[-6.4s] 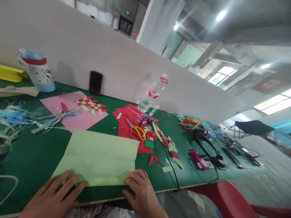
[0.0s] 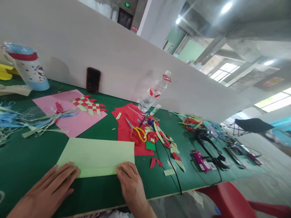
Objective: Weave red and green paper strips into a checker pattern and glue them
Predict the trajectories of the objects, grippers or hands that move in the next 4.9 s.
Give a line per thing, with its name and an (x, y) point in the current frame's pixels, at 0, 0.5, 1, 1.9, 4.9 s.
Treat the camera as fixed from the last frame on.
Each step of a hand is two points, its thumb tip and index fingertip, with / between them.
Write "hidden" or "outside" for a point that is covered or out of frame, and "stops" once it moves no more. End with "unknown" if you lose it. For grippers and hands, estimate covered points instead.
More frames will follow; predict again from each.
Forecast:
right hand: (120, 172)/(114, 169) (111, 176)/(109, 168) (97, 174)/(94, 170) (100, 173)/(94, 168) (115, 185)/(123, 160)

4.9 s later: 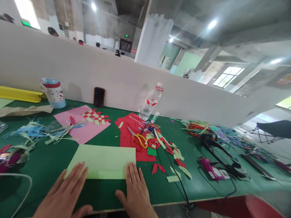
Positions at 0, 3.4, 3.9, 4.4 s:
light green paper sheet: (104, 161) (95, 189) (85, 168) (79, 159)
right hand: (117, 191)/(124, 166) (125, 192)/(120, 186) (109, 140)/(102, 135) (90, 143)/(85, 138)

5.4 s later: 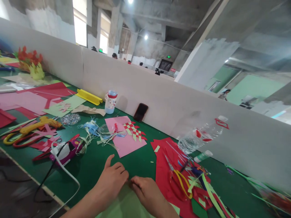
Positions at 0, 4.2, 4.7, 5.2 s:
light green paper sheet: (126, 207) (116, 190) (139, 216) (138, 212)
left hand: (124, 176)/(123, 181) (150, 200)/(143, 200) (135, 172)/(133, 182) (129, 162)/(127, 166)

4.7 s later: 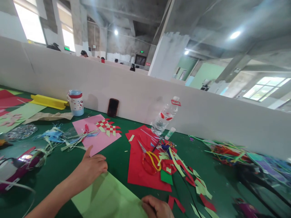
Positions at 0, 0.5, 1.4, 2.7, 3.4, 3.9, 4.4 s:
light green paper sheet: (108, 201) (108, 198) (99, 181) (111, 189) (108, 196) stops
left hand: (104, 164)/(104, 173) (96, 156)/(97, 161) (122, 212)/(126, 186) (104, 189)/(111, 177) unknown

